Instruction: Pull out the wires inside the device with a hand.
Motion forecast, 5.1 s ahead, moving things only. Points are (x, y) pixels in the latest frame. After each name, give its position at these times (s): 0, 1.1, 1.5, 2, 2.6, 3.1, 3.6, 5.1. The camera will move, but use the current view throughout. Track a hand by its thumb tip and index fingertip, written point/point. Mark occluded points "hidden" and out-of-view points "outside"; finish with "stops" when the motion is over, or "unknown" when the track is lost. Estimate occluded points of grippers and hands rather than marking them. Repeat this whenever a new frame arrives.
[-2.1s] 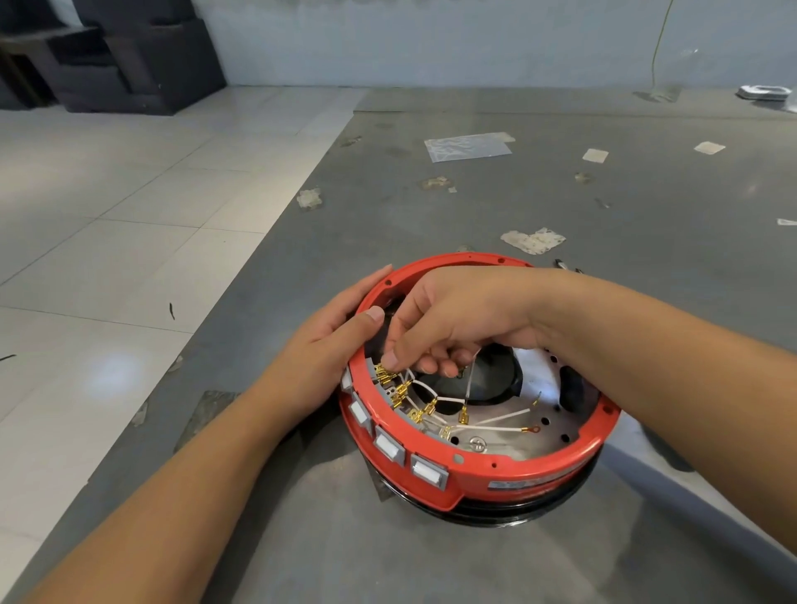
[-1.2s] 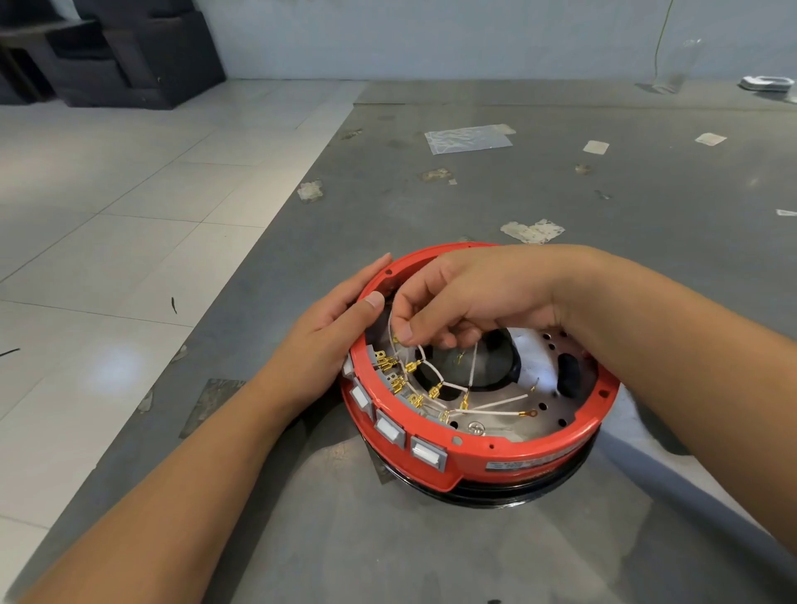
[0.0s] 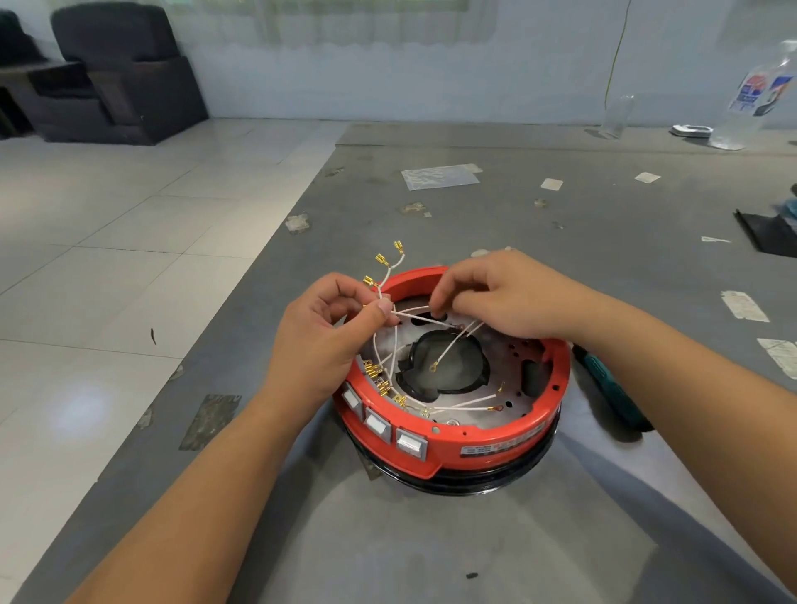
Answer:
branched white wire harness with brass terminals: (396, 311) (425, 319) (483, 251) (569, 208) (599, 273) (642, 280) stops
teal-handled flathead screwdriver: (588, 365) (588, 365) (588, 365) (588, 365) (588, 365) (588, 365) (588, 365) (580, 308)
left hand: (383, 302)/(376, 308) (417, 261)/(417, 273) (424, 258)/(431, 252) (447, 276)/(467, 269) (419, 272)/(461, 268) (403, 274)/(441, 268) (373, 293)/(409, 271) (425, 268)/(444, 206)
right hand: (457, 302)/(432, 311) (466, 312)/(458, 310) (506, 258)/(502, 259) (591, 215)/(584, 222) (590, 282)/(596, 286) (525, 294)/(528, 304) (512, 304)/(485, 300) (551, 287)/(569, 302)

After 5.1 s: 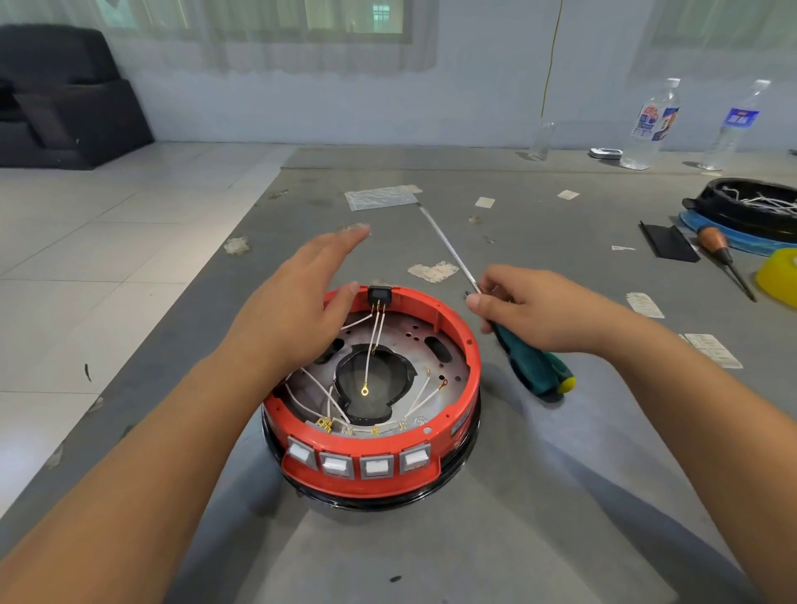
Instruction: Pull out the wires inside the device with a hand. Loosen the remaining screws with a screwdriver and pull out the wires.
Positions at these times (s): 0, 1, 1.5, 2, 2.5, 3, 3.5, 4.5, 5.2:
red and black round appliance base: (372, 394) (373, 395) (373, 395) (360, 335) (329, 257) (330, 256) (285, 244) (312, 248) (313, 246)
teal-handled flathead screwdriver: (492, 314) (465, 267) (469, 287) (464, 253) (460, 262) (461, 267) (477, 242) (433, 265) (433, 280)
left hand: (350, 284)/(363, 226) (358, 309)/(367, 311) (317, 325)/(302, 306) (278, 292)/(297, 272) (255, 250)/(219, 208) (297, 310)/(201, 225) (278, 304)/(205, 265) (275, 300)/(235, 279) (308, 363)/(280, 308)
right hand: (466, 296)/(484, 309) (478, 241)/(486, 243) (471, 259)/(484, 259) (477, 226)/(492, 232) (474, 228)/(482, 240) (473, 234)/(481, 241) (486, 212)/(502, 195) (441, 244)/(459, 225) (445, 262)/(489, 230)

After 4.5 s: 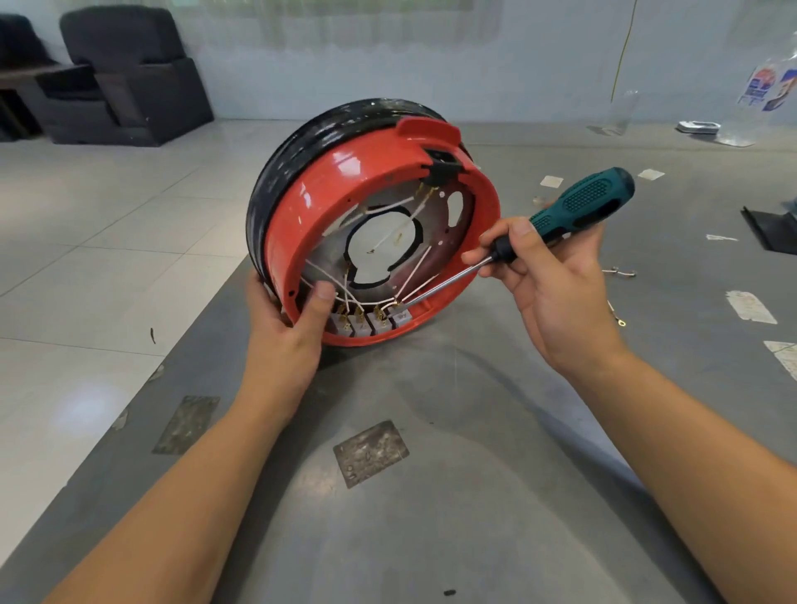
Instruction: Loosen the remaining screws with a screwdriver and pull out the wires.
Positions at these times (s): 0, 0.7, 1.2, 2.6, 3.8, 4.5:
red and black round appliance base: (371, 224) (369, 223) (356, 218) (343, 213) stops
teal-handled flathead screwdriver: (504, 248) (505, 266) (493, 311) (485, 272) (482, 368) (489, 275)
left hand: (332, 279)/(290, 255) (359, 347)/(332, 287) (350, 335)/(276, 257) (348, 330)/(281, 276) stops
right hand: (517, 224)/(540, 202) (523, 245)/(579, 210) (519, 313)/(539, 293) (505, 260)/(483, 254) (500, 389)/(488, 351) (508, 269)/(478, 268)

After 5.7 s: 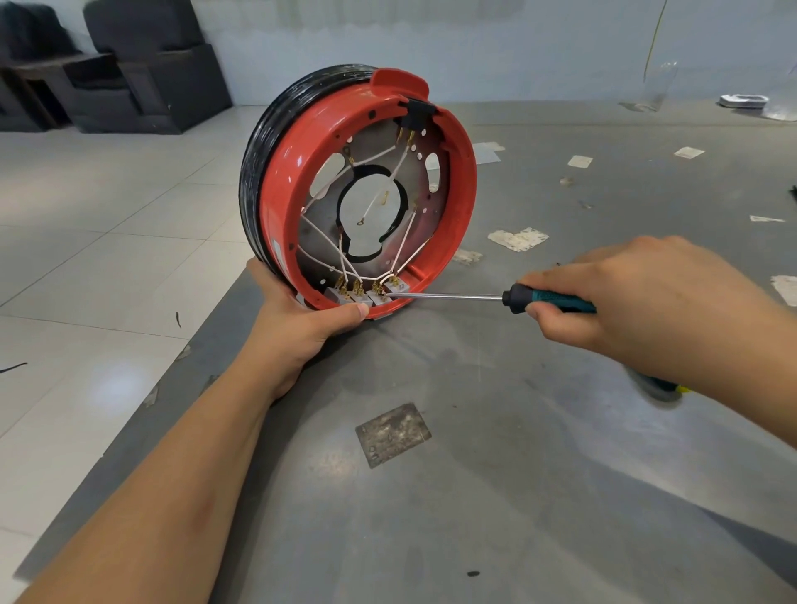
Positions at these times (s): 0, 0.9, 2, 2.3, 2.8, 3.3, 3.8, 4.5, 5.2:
teal-handled flathead screwdriver: (517, 298) (515, 321) (503, 357) (536, 312) (528, 273) (510, 220) (509, 230) (527, 289) (526, 228)
right hand: (538, 297)/(513, 295) (544, 334)/(535, 323) (521, 371)/(496, 347) (560, 315)/(541, 301) (549, 268)/(523, 262) (520, 211)/(507, 210) (516, 219)/(513, 222) (550, 297)/(545, 291) (536, 217)/(520, 220)

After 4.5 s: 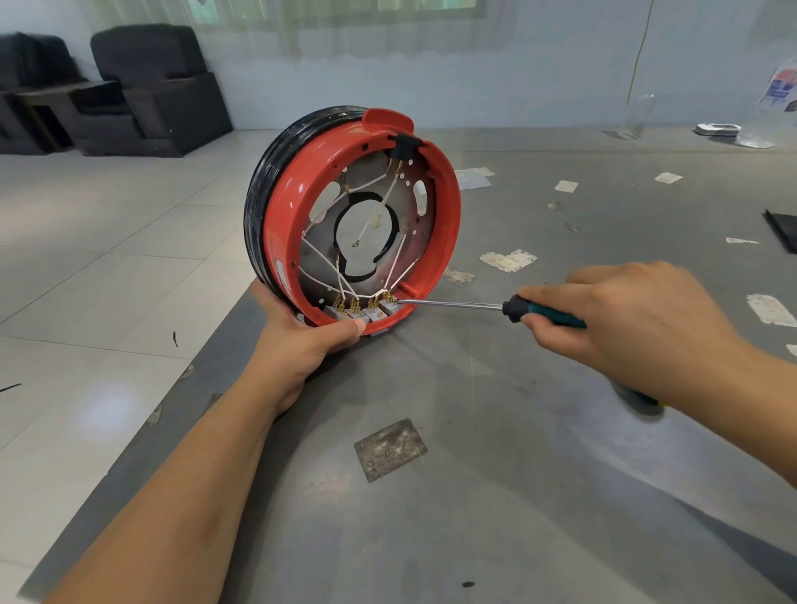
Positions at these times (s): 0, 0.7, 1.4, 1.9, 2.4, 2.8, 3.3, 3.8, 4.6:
teal-handled flathead screwdriver: (516, 309) (513, 253) (524, 305) (520, 335) (524, 271) (488, 241) (502, 239) (494, 230) (485, 235)
right hand: (537, 317)/(532, 310) (521, 244)/(507, 245) (545, 308)/(533, 298) (539, 341)/(530, 329) (545, 265)/(519, 263) (491, 232)/(496, 229) (503, 233)/(501, 227) (489, 222)/(502, 217) (485, 223)/(503, 214)

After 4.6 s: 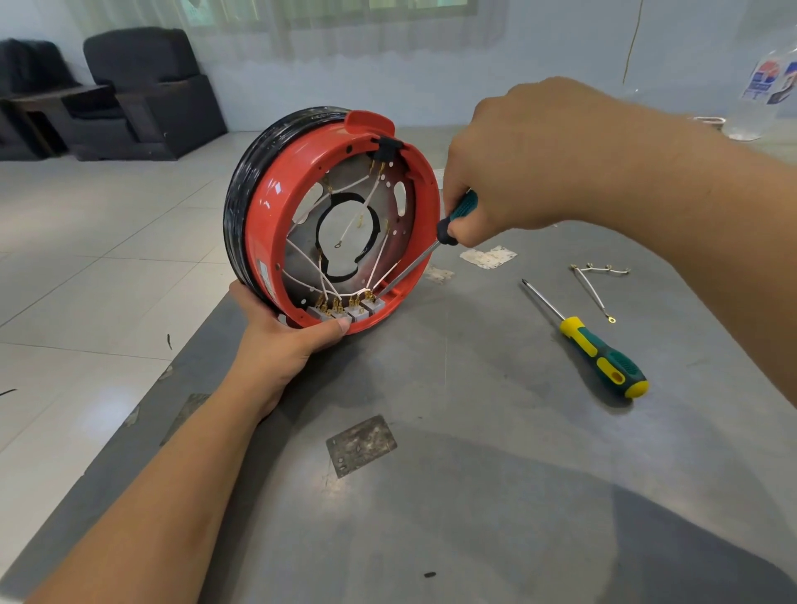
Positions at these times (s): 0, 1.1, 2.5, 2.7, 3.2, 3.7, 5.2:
teal-handled flathead screwdriver: (448, 232) (486, 281) (504, 289) (511, 319) (441, 370) stops
short white wire with brass terminals: (385, 276) (385, 276) (385, 276) (385, 276) (385, 276) (378, 284) (539, 264)
right hand: (445, 220)/(464, 211) (502, 274)/(501, 278) (522, 292)/(503, 282) (530, 324)/(524, 325) (452, 371)/(448, 357) (391, 290)/(382, 275) (555, 268)/(553, 269)

